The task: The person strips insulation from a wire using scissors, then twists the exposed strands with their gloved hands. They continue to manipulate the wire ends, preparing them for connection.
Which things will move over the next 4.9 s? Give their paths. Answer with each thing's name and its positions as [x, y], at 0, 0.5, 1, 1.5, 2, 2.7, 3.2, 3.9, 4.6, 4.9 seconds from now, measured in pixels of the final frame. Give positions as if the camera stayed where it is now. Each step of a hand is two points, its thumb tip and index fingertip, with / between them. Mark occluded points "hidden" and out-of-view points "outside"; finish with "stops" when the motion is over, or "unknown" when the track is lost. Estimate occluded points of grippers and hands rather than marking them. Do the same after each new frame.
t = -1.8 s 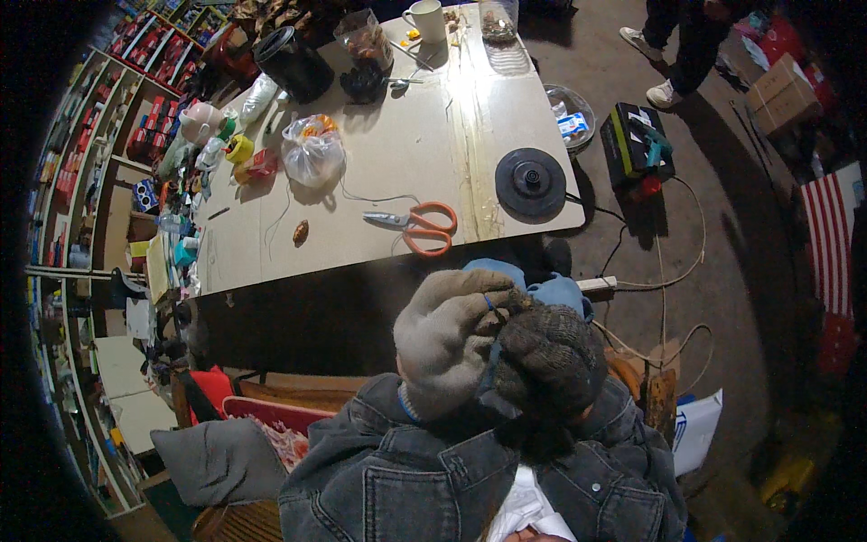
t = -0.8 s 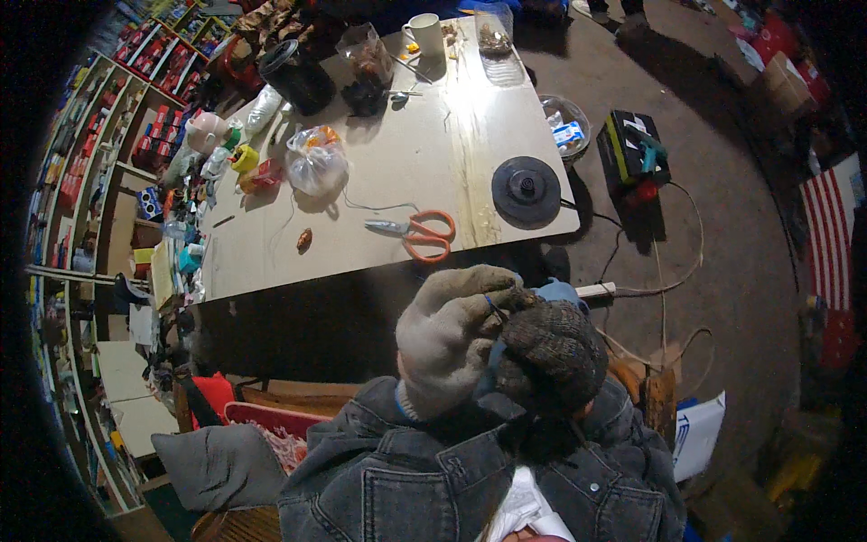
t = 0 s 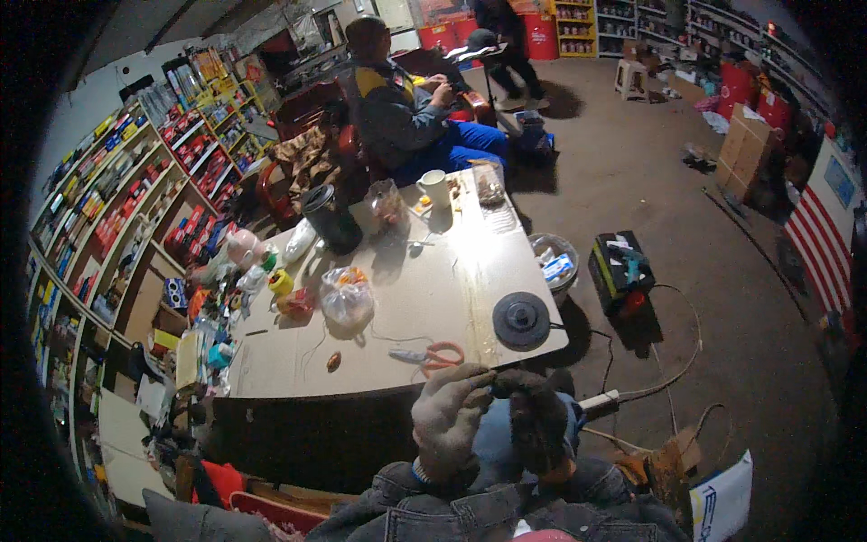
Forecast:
thin blue wire: hidden hidden hidden [490, 399] [486, 392] [481, 402] [490, 405] [512, 416] stops
slim metal utility knife: hidden [534, 443] [546, 454] [542, 467] [541, 461] [540, 473] hidden hidden hidden hidden
left hand: [482, 397]/[486, 376] [497, 409]/[497, 387] [496, 405]/[487, 396] [498, 411]/[490, 400] [500, 411]/[493, 391] [494, 411]/[490, 397] [490, 413]/[499, 393] [507, 424]/[510, 401] [509, 420]/[506, 403] [502, 419]/[508, 399]
right hand: [514, 397]/[504, 380] [494, 413]/[494, 396] [506, 425]/[504, 406] [498, 440]/[498, 393] [503, 430]/[500, 396] [501, 445]/[496, 415] [529, 417]/[537, 388] [519, 464]/[522, 448] [524, 468]/[511, 444] [523, 466]/[511, 436]

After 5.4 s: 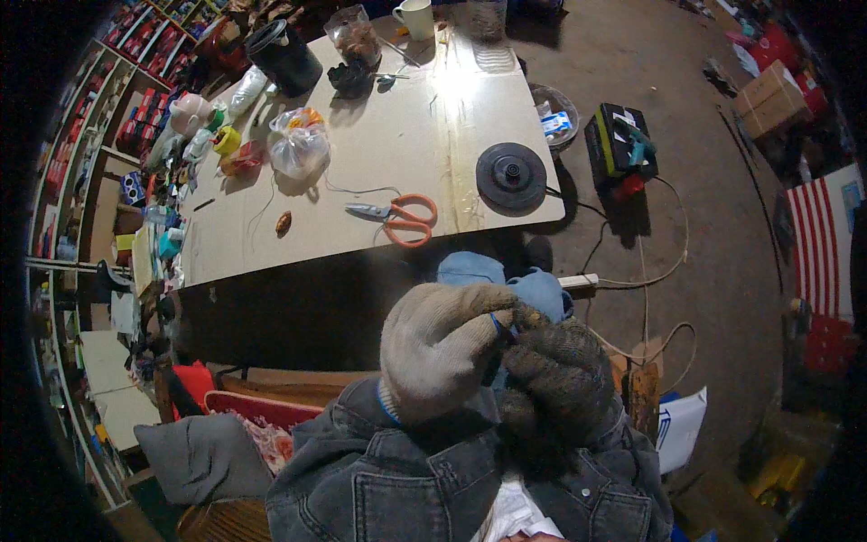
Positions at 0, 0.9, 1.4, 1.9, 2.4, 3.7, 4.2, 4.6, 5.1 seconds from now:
left hand: [504, 345]/[509, 319] [503, 325]/[505, 305] [515, 331]/[519, 300] [498, 346]/[510, 311] [495, 344]/[504, 310] [494, 348]/[517, 319] [508, 338]/[510, 313] [511, 334]/[516, 310] [509, 343]/[516, 310]
right hand: [496, 405]/[493, 367] [499, 394]/[493, 350] [482, 390]/[474, 358] [488, 403]/[481, 360] [494, 405]/[493, 377] [495, 405]/[490, 371] [497, 412]/[496, 374] [496, 405]/[495, 364] [496, 402]/[493, 364]

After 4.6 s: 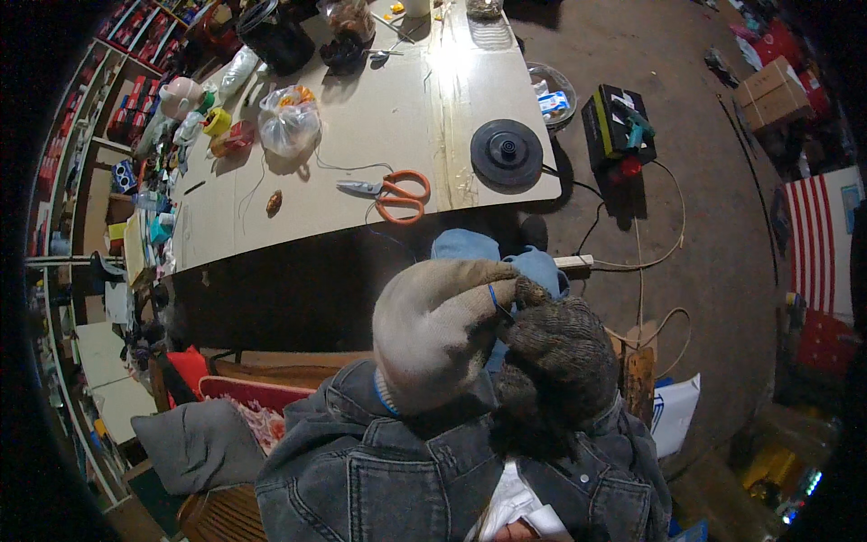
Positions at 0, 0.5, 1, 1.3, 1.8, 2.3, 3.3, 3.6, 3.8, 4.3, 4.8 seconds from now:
left hand: [507, 315]/[512, 289] [504, 325]/[512, 289] [518, 341]/[505, 292] [508, 335]/[505, 287] [505, 339]/[505, 284] [505, 335]/[506, 284] [493, 332]/[510, 296] [484, 340]/[507, 296] stops
right hand: [491, 389]/[490, 347] [490, 386]/[487, 346] [481, 385]/[473, 348] [491, 374]/[481, 346] [489, 371]/[482, 334] [484, 377]/[485, 336] [483, 381]/[478, 346] [483, 382]/[476, 347] [484, 379]/[477, 345] [489, 377]/[476, 332] [475, 377]/[469, 338]

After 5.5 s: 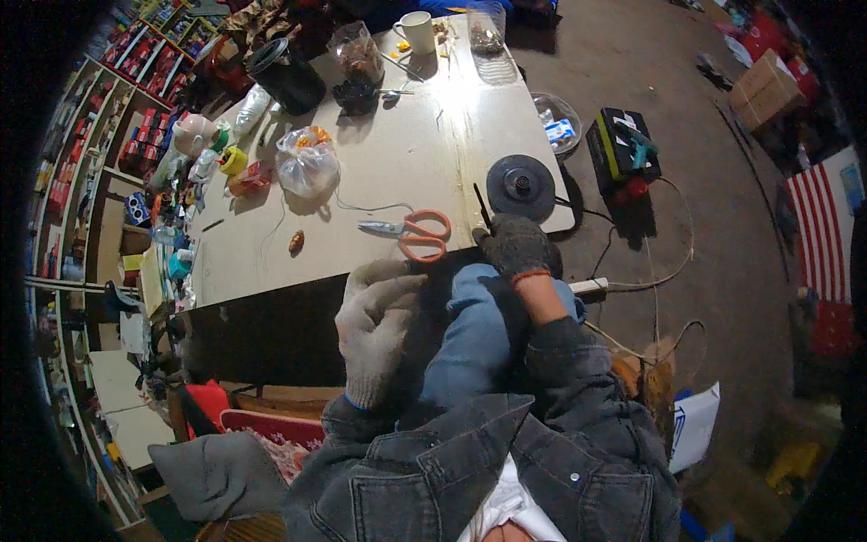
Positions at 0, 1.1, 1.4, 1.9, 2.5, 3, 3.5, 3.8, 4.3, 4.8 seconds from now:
thin blue wire: [415, 275] hidden hidden [432, 323] [427, 310] [431, 306] [435, 306] [425, 309] [429, 290] [444, 292]
slim metal utility knife: [484, 210] [437, 212] stops
left hand: [401, 307]/[414, 282] [390, 282]/[408, 268] [414, 282]/[424, 266] [450, 346]/[452, 329] [433, 340]/[429, 312] [432, 330]/[428, 301] [436, 326]/[425, 291] [435, 325]/[419, 290] [427, 302]/[417, 275] [438, 310]/[428, 282]
right hand: [476, 234]/[495, 232] [371, 400]/[353, 365] [391, 394]/[365, 362] [453, 330]/[445, 294] [446, 325]/[448, 307] [449, 320]/[450, 299] [450, 340]/[451, 299] [447, 349]/[442, 304] [442, 320]/[441, 287] [446, 316]/[451, 297]

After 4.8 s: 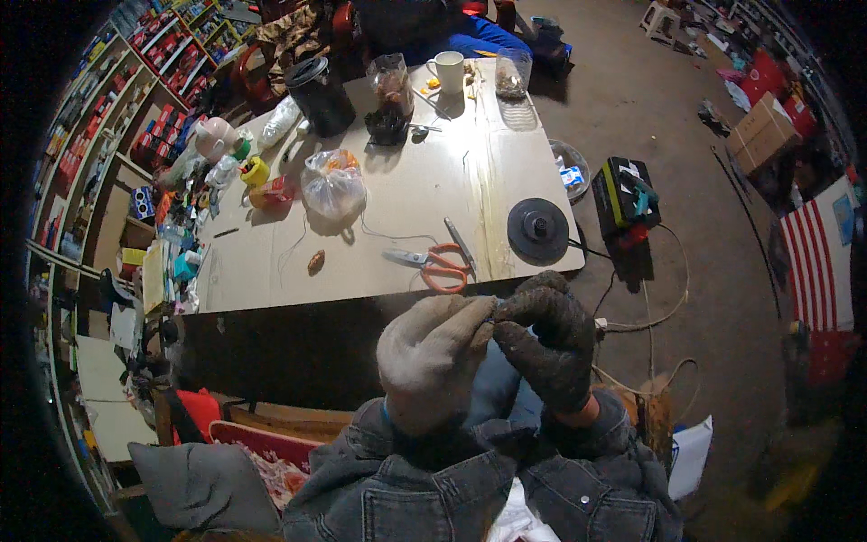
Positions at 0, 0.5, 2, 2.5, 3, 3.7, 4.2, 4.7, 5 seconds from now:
thin blue wire: [496, 310] [491, 315] hidden [500, 335] [504, 342] [495, 335] [495, 333] hidden hidden
left hand: [488, 326]/[484, 300] [485, 353]/[481, 323] [482, 332]/[482, 323] [486, 350]/[491, 343] [488, 353]/[494, 339] [480, 350]/[492, 340] [487, 349]/[483, 334] [485, 344]/[483, 330] [467, 346]/[470, 334]
right hand: [496, 331]/[501, 315] [509, 319]/[513, 313] [499, 335]/[486, 315] [513, 341]/[514, 326] [511, 352]/[514, 327] [511, 329]/[512, 309] [502, 352]/[503, 323] [487, 357]/[494, 333] [487, 358]/[493, 335]

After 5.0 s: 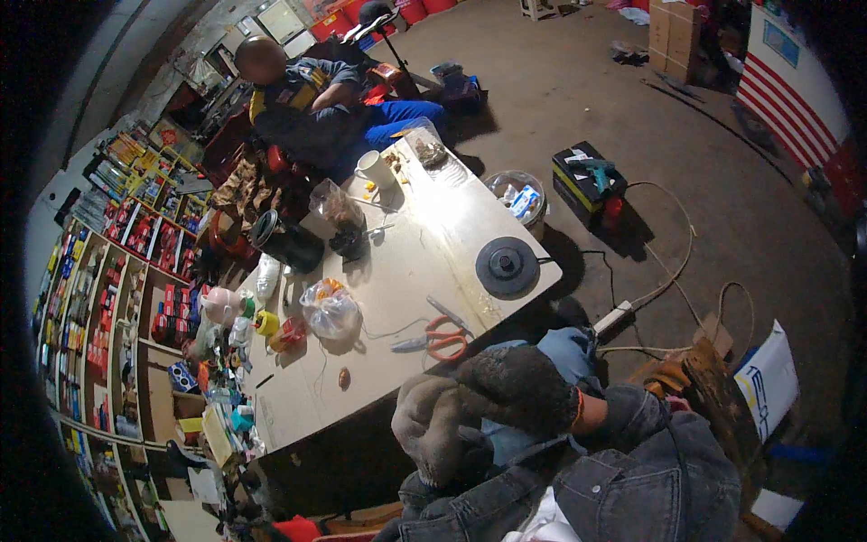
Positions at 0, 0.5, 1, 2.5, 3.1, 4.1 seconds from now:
thin blue wire: hidden hidden [483, 368] [493, 362] [433, 382] hidden
left hand: [452, 400]/[452, 389] [486, 405]/[482, 391] [478, 393]/[485, 382] [494, 400]/[480, 376] [449, 412]/[425, 384] [370, 418]/[391, 404]
right hand: [467, 403]/[468, 383] [481, 400]/[480, 388] [488, 376]/[485, 370] [490, 379]/[495, 382] [533, 324]/[529, 334] [529, 373]/[518, 367]

